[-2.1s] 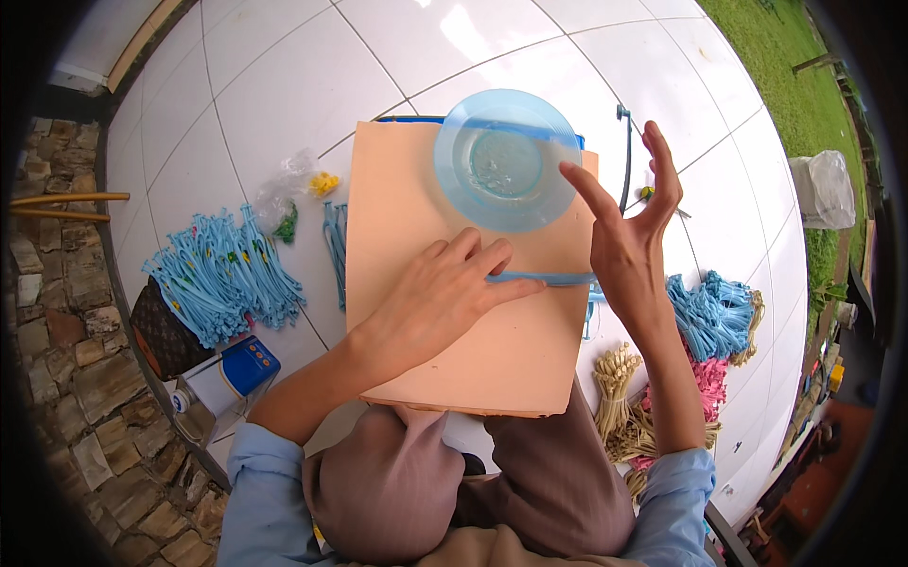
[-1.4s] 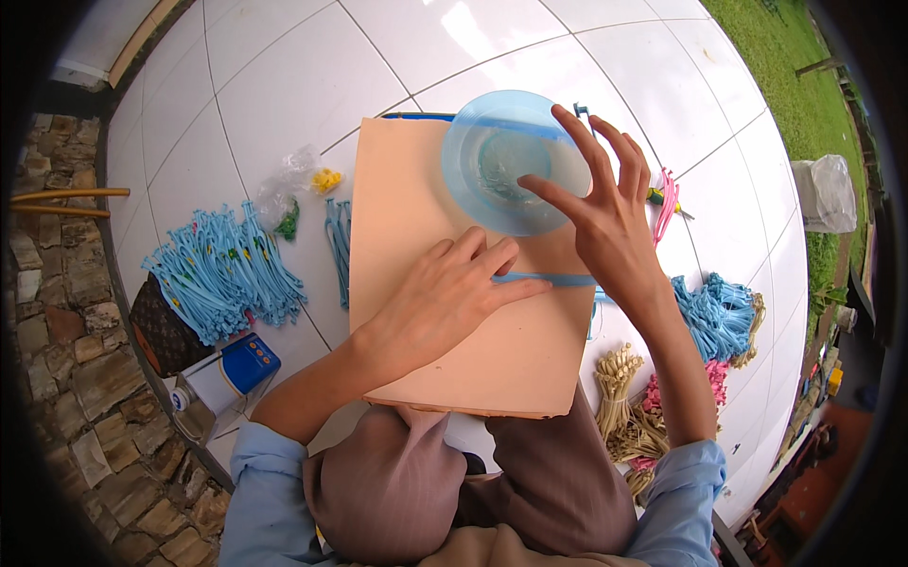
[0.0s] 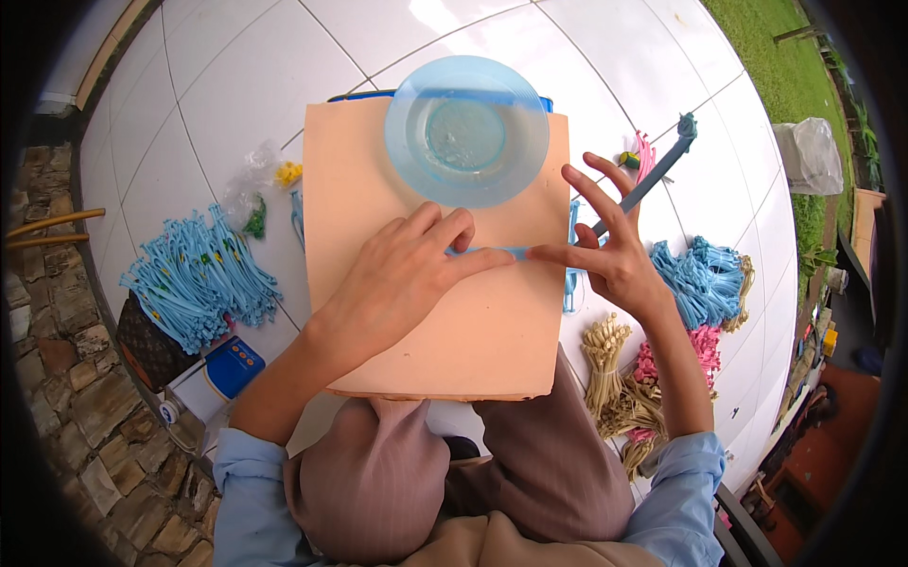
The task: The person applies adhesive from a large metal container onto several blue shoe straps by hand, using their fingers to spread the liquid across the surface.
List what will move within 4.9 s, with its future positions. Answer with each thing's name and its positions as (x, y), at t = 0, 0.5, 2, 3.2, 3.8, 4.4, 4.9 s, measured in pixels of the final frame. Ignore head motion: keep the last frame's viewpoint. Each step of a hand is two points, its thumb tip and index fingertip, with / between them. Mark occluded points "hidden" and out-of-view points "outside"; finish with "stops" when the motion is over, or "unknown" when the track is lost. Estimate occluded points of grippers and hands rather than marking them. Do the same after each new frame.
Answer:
light blue shoe strap: (522, 254) (524, 251) (106, 325) hidden hidden hidden hidden
light blue shoe strap: hidden hidden hidden hidden hidden (592, 247) (640, 310)
left hand: (458, 280)/(500, 257) (458, 278)/(500, 255) (106, 338)/(112, 313) (129, 240)/(147, 201) (632, 262)/(635, 246) (543, 272)/(535, 257) (634, 278)/(624, 258)
right hand: (586, 230)/(535, 250) (584, 229)/(538, 242) (179, 329)/(168, 243) (223, 295)/(237, 227) (653, 272)/(656, 247) (551, 281)/(562, 261) (661, 295)/(691, 286)

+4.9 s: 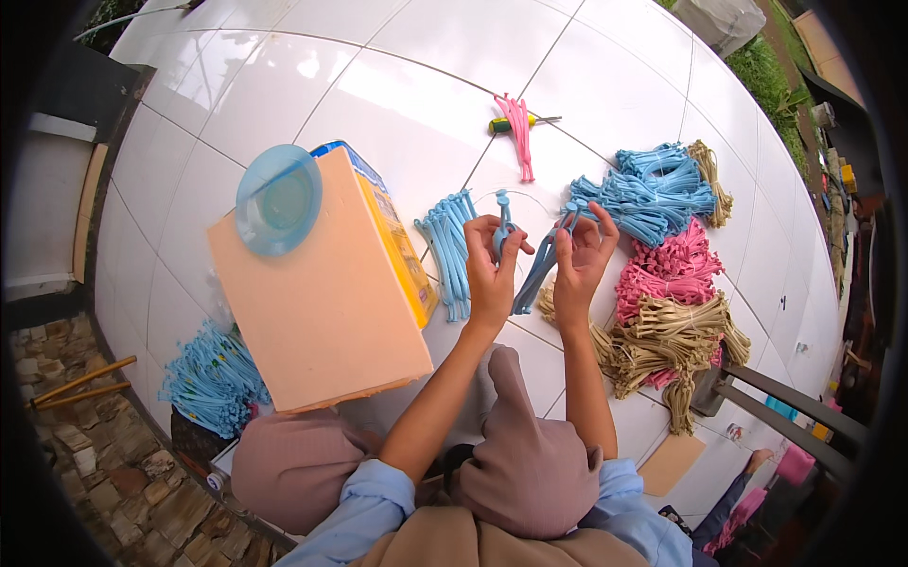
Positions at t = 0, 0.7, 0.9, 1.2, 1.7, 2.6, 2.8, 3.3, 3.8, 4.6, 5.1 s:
light blue shoe strap: (502, 234) (495, 243) (489, 216) (535, 206) (490, 223) (183, 430) (123, 378) (111, 383) (243, 385) (255, 371) (369, 424)
light blue shoe strap: (546, 258) (575, 253) (587, 236) (603, 247) (598, 244) (261, 470) (157, 357) (161, 339) (317, 350) (247, 350) (381, 416)
left hand: (514, 232)/(497, 219) (497, 228)/(503, 221) (495, 218)/(507, 215) (533, 225)/(537, 221) (493, 244)/(480, 231) (263, 486)/(257, 455) (172, 426)/(173, 396) (142, 422)/(149, 399) (258, 427)/(283, 396) (286, 436)/(315, 418) (343, 455)/(356, 414)
right hand: (560, 233)/(596, 205) (573, 241)/(589, 233) (575, 243)/(579, 230) (583, 259)/(591, 243) (583, 259)/(604, 239) (321, 535)/(445, 436) (229, 441)/(194, 321) (214, 462)/(246, 292) (362, 418)/(412, 282) (384, 441)/(470, 340) (337, 455)/(295, 381)

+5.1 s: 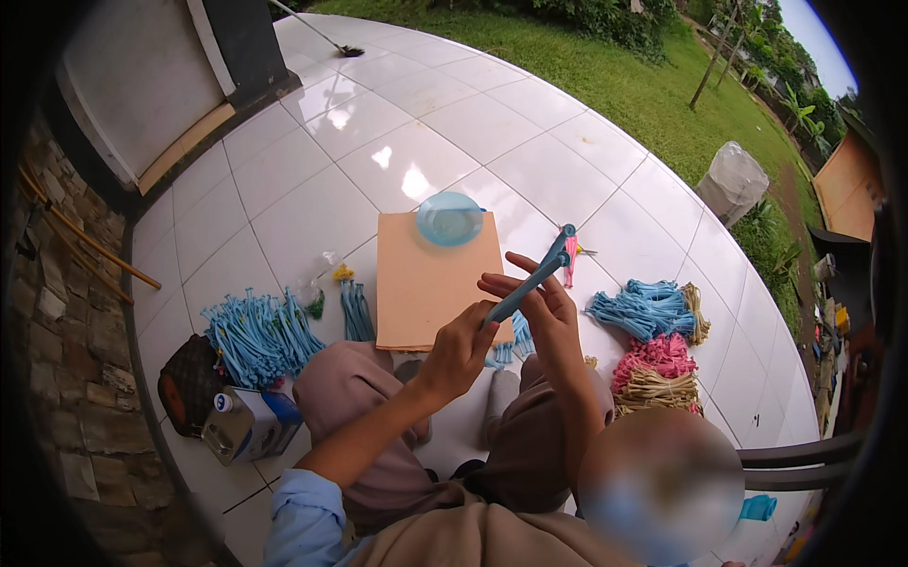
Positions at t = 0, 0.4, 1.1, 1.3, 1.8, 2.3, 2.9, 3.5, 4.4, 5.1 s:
light blue shoe strap: (528, 286) (545, 246) (504, 256) (494, 261) (476, 267) (477, 268) (479, 267) (472, 271) (467, 271) (477, 269)
light blue shoe strap: (539, 278) (578, 248) (541, 324) (555, 303) (530, 294) (527, 297) (508, 290) hidden hidden hidden
left hand: (492, 317)/(495, 311) (463, 290)/(472, 272) (483, 258)/(487, 246) (462, 269)/(468, 260) (446, 287)/(462, 270) (447, 289)/(463, 270) (446, 287)/(464, 270) (451, 288)/(470, 268) stops
right hand: (519, 285)/(505, 256) (544, 267)/(526, 247) (530, 287)/(514, 245) (524, 282)/(511, 233) (507, 279)/(505, 238) (505, 283)/(508, 239) (497, 298)/(512, 244) (499, 294)/(483, 268) (463, 246)/(453, 234) (501, 288)/(487, 268)

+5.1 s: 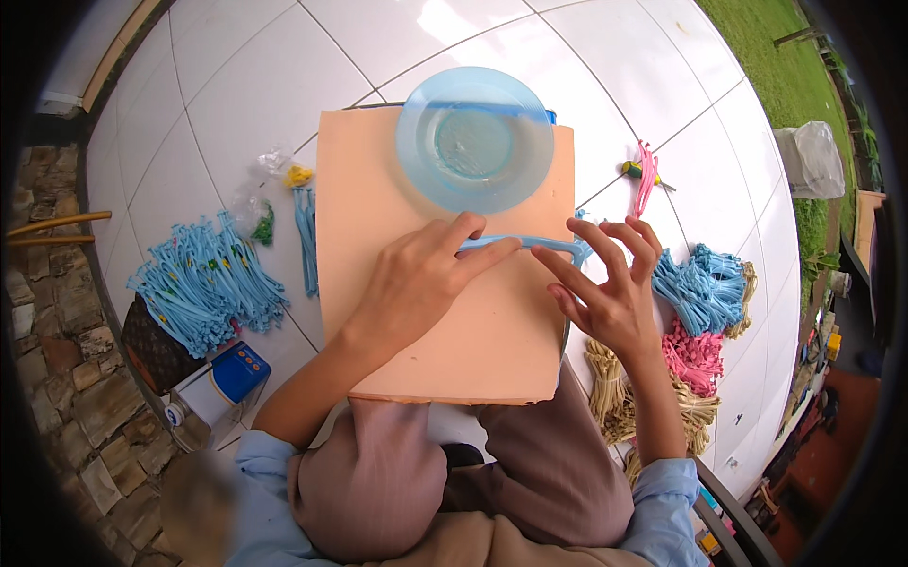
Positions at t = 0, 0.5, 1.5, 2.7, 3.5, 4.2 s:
light blue shoe strap: (522, 242) (528, 242) hidden (394, 533) (238, 549) outside
light blue shoe strap: hidden hidden hidden (365, 519) (330, 533) (549, 563)
right hand: (558, 282)/(545, 252) (602, 250)/(607, 207) unknown

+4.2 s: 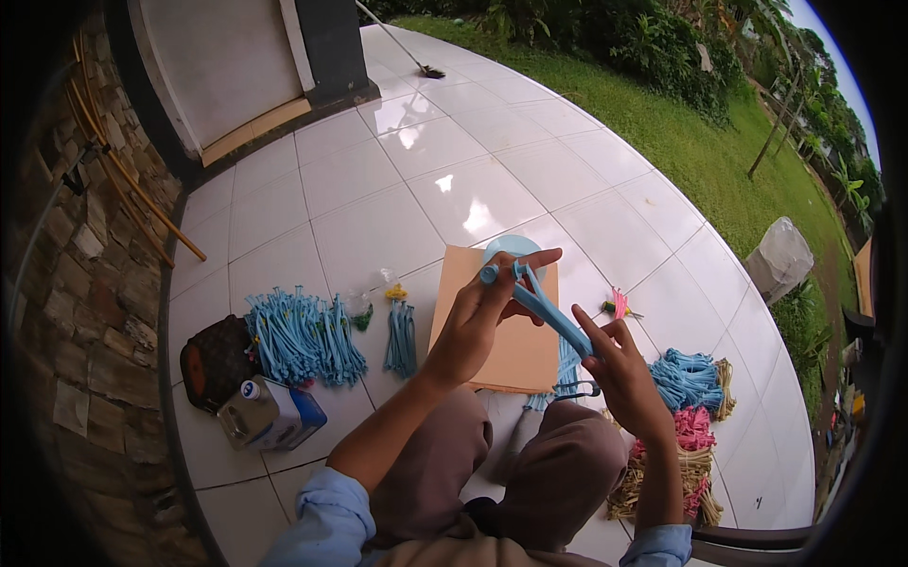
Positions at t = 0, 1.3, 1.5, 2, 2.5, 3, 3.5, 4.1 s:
light blue shoe strap: (553, 315) (533, 323) (532, 321) (531, 323) (532, 323) (529, 325) (530, 322) (536, 323)
light blue shoe strap: (570, 388) (566, 286) (566, 283) (569, 282) (567, 286) (564, 284) (549, 286) (530, 303)
left hand: (505, 262)/(549, 263) (485, 327)/(516, 322) (485, 324)/(517, 320) (501, 341)/(516, 324) (508, 344)/(532, 322) (506, 339)/(534, 322) (508, 339)/(532, 322) (513, 336)/(533, 323)
right hand: (586, 365)/(581, 309) (565, 323)/(601, 281) (566, 321)/(599, 278) (566, 324)/(594, 282) (565, 328)/(581, 286) (577, 335)/(550, 326) (572, 331)/(554, 317) (561, 298)/(559, 271)

